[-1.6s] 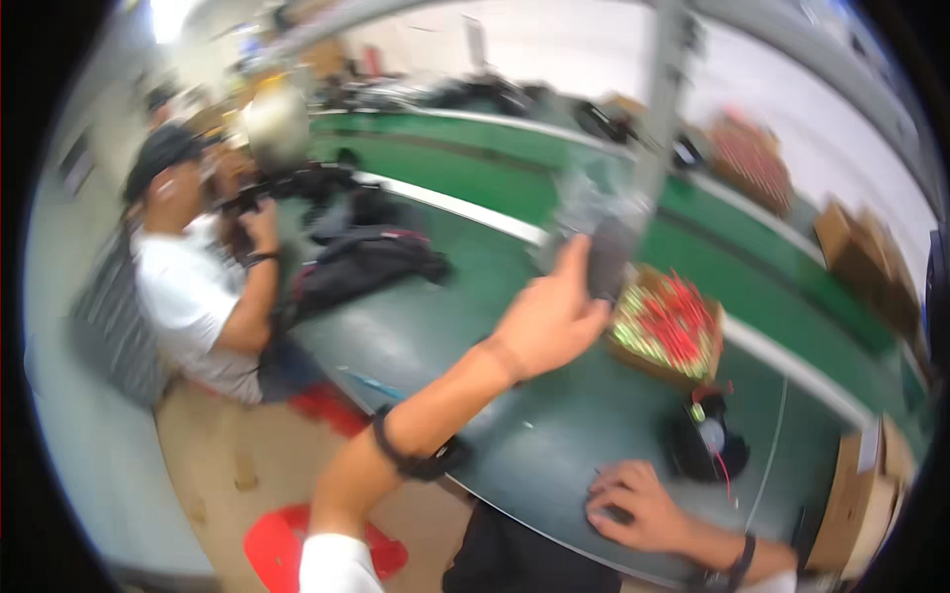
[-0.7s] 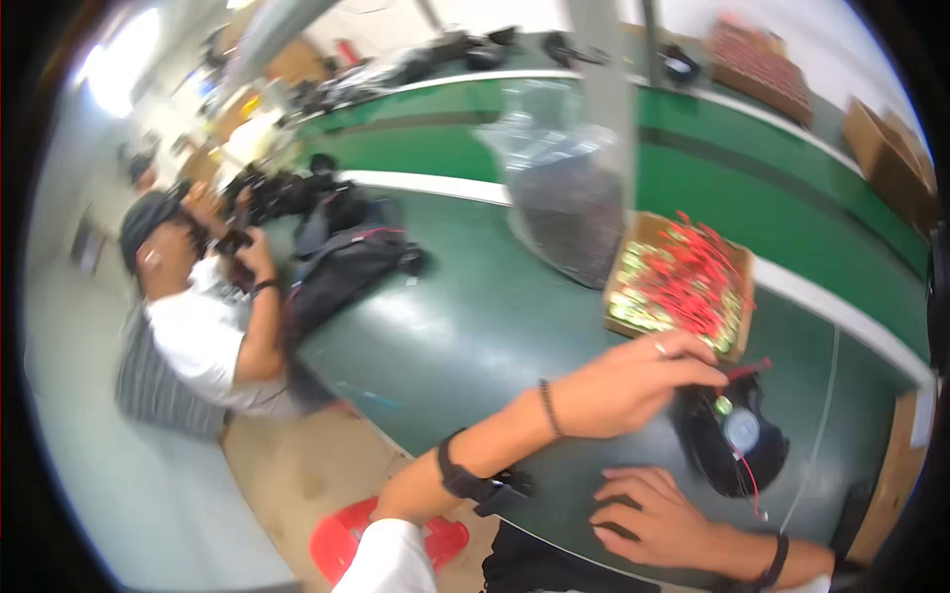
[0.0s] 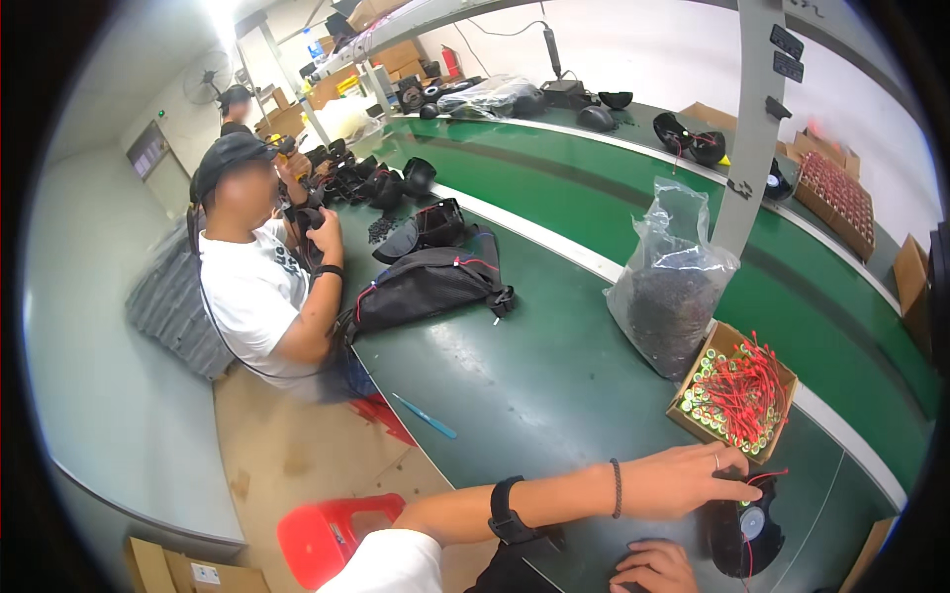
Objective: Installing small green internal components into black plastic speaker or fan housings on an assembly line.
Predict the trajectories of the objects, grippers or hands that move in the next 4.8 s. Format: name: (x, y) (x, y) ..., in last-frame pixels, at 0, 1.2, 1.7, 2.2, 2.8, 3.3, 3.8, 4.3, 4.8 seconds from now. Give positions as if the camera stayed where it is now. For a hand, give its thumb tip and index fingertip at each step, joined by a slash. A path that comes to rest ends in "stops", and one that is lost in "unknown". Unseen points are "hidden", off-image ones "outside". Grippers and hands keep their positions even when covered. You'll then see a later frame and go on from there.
black plastic cover half shell: (597, 119) (597, 119) (597, 119) (597, 119) (597, 119) (597, 120) (587, 102) (433, 190) (831, 514)
left hand: (701, 491)/(757, 492) (706, 495)/(767, 462) (426, 522)/(413, 488) (459, 440)/(464, 413) (368, 317)/(370, 283) unknown
right hand: (620, 587)/(623, 580) (620, 573)/(625, 567) (630, 577)/(631, 572) (480, 244)/(497, 221) (591, 137)/(622, 114) (598, 128)/(608, 108) (590, 101)/(598, 97) (440, 171)/(464, 186) (850, 538)/(868, 501)

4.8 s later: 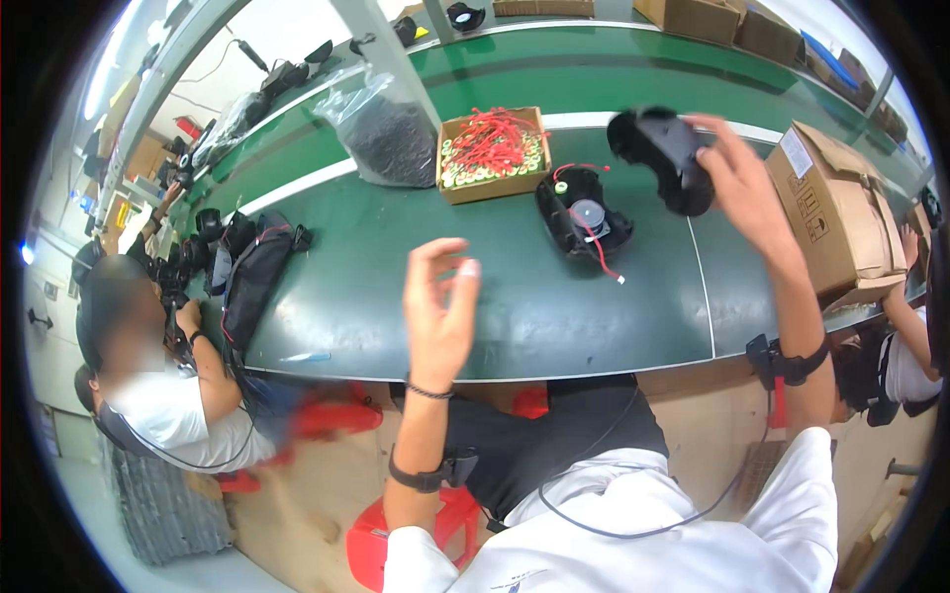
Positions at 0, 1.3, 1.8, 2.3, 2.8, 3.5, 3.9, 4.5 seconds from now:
black housing half with speaker and red wires: (582, 215) (561, 225) (563, 233) (567, 230) (598, 235) (562, 204) (551, 201) (541, 195)
black plastic cover half shell: (663, 156) (660, 182) stops
left hand: (465, 265)/(455, 244) (526, 221)/(520, 214) (540, 239)/(536, 239) (542, 244)/(542, 237) (561, 226)/(541, 233) (552, 201)/(533, 158) (542, 210)/(515, 160) (543, 202)/(501, 158)
right hand: (703, 151)/(690, 121) (576, 261)/(582, 175) (580, 266)/(588, 169) (585, 256)/(585, 166) (602, 254)/(603, 171) (601, 226)/(606, 164) (602, 219)/(599, 206) (592, 227)/(601, 231)

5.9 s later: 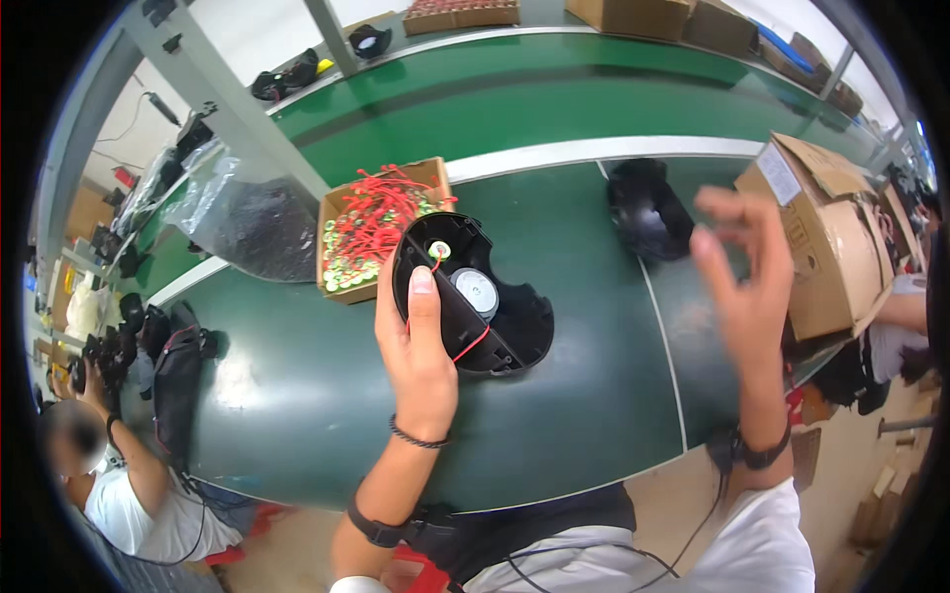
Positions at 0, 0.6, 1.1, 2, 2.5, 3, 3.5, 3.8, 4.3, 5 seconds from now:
black housing half with speaker and red wires: (472, 299) (558, 304) (546, 311) (540, 351) (537, 351) (511, 309) (276, 429) (443, 391) (628, 265) (716, 32)
black plastic cover half shell: (649, 211) (602, 271) (595, 318) (586, 307) (582, 309) (550, 305) (468, 314) (554, 302) (596, 269) (673, 57)
left hand: (416, 271)/(422, 237) (524, 275)/(507, 257) (535, 286)/(540, 254) (530, 309)/(546, 271) (526, 311)/(546, 270) (457, 264)/(486, 237) (415, 249)/(478, 224) (430, 297)/(457, 202) (520, 359)/(435, 212) (562, 155)/(483, 53)
right hand: (680, 252)/(700, 214) (614, 283)/(620, 211) (568, 277)/(566, 246) (588, 276)/(573, 274) (590, 282)/(571, 277) (598, 132)/(570, 147) (484, 362)/(481, 187) (515, 353)/(536, 163) (477, 329)/(504, 183) (589, 191)/(580, 175)

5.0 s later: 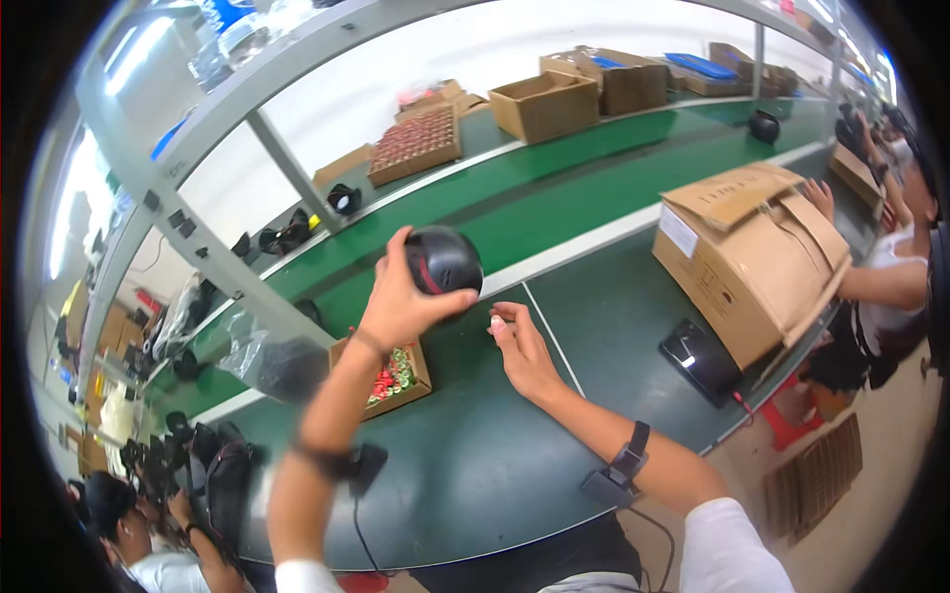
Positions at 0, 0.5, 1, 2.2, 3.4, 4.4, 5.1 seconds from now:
black housing half with speaker and red wires: (435, 267) (425, 250) (404, 257) stops
black plastic cover half shell: (456, 259) (435, 258) (410, 271) stops
black housing half with speaker and red wires: (304, 316) (304, 316) (306, 308) (424, 462) (442, 439) (442, 439) (467, 446)
green battery with red lead: hidden hidden hidden hidden (371, 405) (482, 397) (449, 461)
left hand: (474, 299)/(411, 230) (455, 258)/(407, 221) (366, 292)/(336, 266) (458, 453)/(423, 393) (375, 416)/(371, 395) (422, 477)/(376, 397) (471, 479)/(430, 412)
right hand: (501, 318)/(504, 302) (479, 339)/(485, 323) (495, 328)/(493, 320) (395, 312)/(404, 305) (375, 411)/(368, 377) (487, 395)/(482, 371) (459, 470)/(455, 454)

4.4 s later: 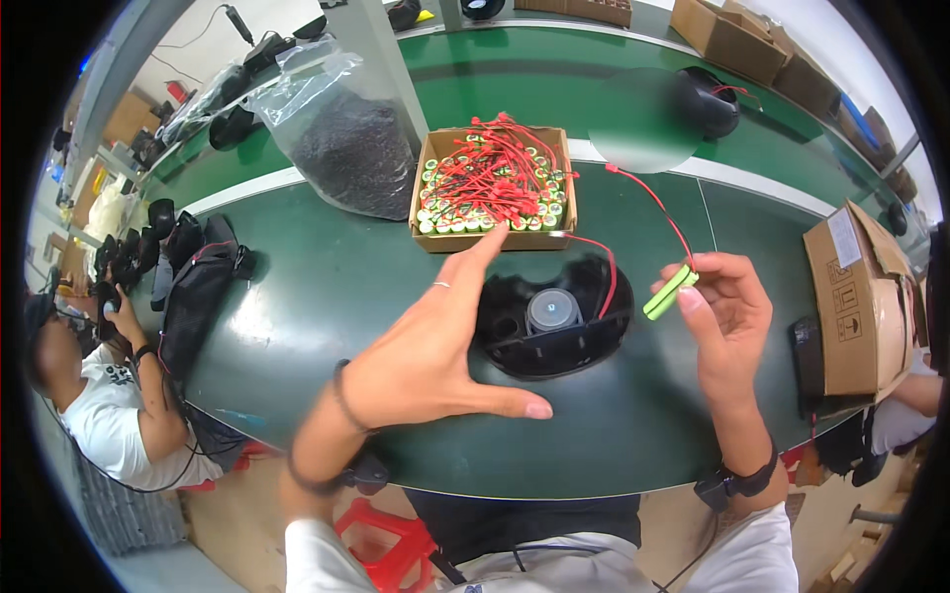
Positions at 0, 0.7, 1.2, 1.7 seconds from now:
black housing half with speaker and red wires: (554, 316) (596, 347) (597, 351) (588, 345)
green battery with red lead: (669, 292) (600, 370) (582, 392) (560, 363)
left hand: (523, 377)/(495, 226) (581, 396)/(582, 281) (575, 408)/(577, 293) (576, 398)/(567, 282)
right hand: (681, 293)/(687, 257) (603, 388)/(628, 365) (582, 406)/(596, 391) (581, 405)/(579, 362)

